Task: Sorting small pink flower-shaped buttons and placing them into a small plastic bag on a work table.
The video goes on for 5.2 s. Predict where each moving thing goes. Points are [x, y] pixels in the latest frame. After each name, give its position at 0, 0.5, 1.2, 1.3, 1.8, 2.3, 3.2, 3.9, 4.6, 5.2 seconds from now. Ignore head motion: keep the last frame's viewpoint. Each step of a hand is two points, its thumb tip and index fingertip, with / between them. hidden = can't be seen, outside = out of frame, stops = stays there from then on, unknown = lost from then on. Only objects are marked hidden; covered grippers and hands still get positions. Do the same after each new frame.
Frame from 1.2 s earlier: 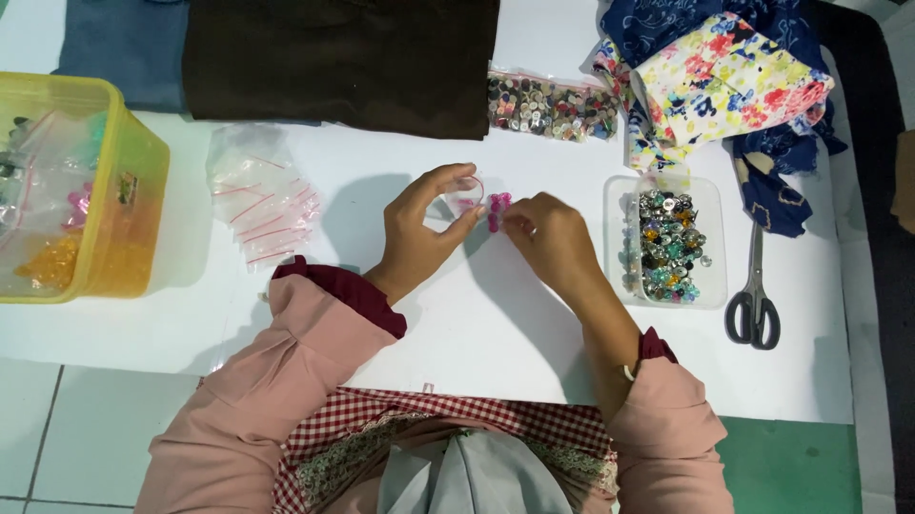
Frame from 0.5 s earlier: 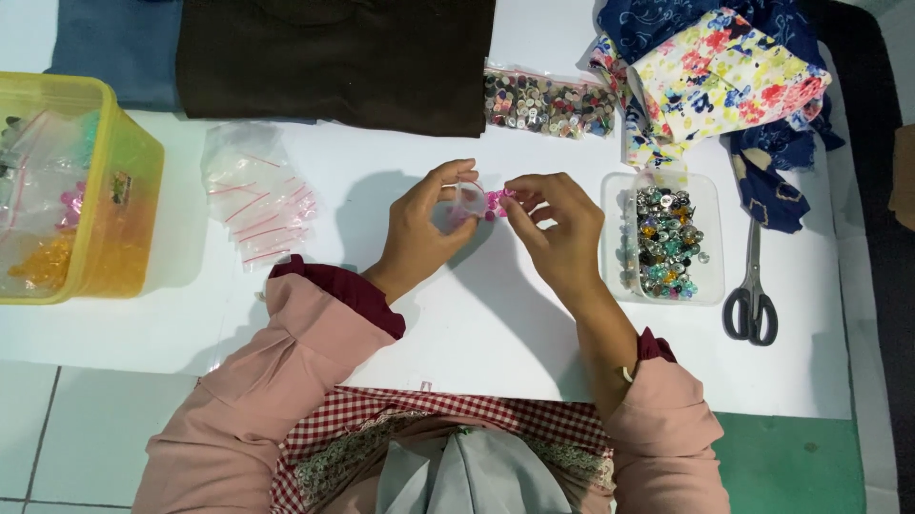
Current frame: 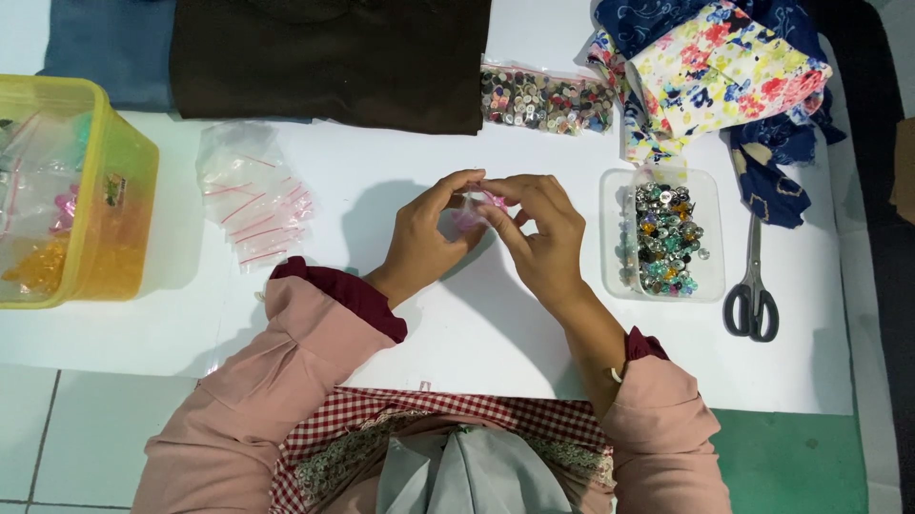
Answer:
pink flower-shaped buttons: [489, 203] [490, 202] [495, 197] [494, 196] [487, 199] [491, 198] [497, 197] [503, 188] [500, 193] [459, 218]
right hand: [481, 201]/[484, 183] [492, 216]/[492, 201] [499, 216]/[492, 205] [505, 204]/[501, 190] [485, 202]/[485, 190] [476, 210]/[477, 206] [503, 202]/[501, 187] [506, 187]/[505, 176] [511, 191]/[496, 175] [501, 202]/[496, 196]

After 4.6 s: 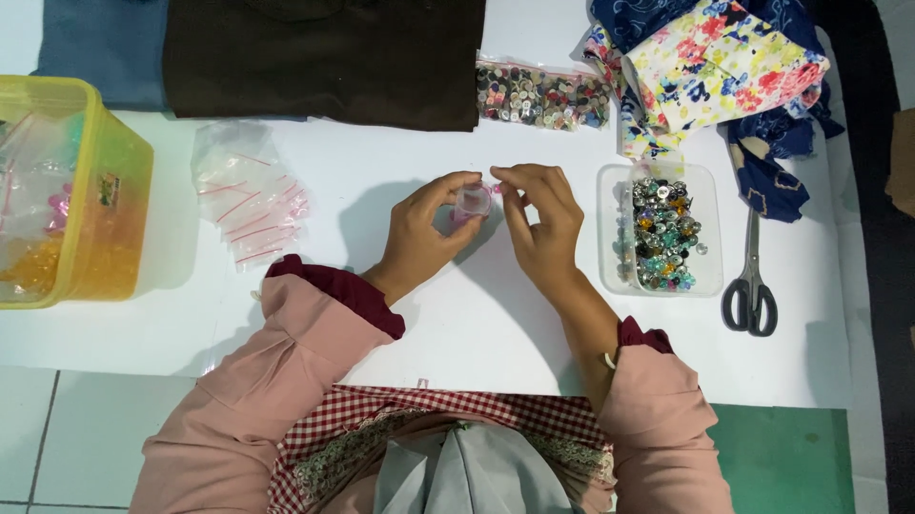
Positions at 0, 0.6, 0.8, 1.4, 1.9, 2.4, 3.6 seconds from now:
small clear zip bag: [469, 204] [460, 204] [463, 200] [464, 210] [466, 203] [398, 227] outside
pink flower-shaped buttons: [496, 188] [456, 214] [454, 213] [461, 220] [469, 216] [410, 246] hidden
left hand: [479, 217]/[476, 178] [478, 210]/[470, 173] [477, 210]/[469, 172] [478, 217]/[477, 177] [479, 226]/[474, 168] [425, 249]/[418, 227] outside
right hand: [507, 186]/[492, 170] [498, 198]/[493, 192] [499, 184]/[494, 174] [477, 197]/[471, 190] [487, 197]/[485, 178] [406, 192]/[410, 155] [37, 154]/outside

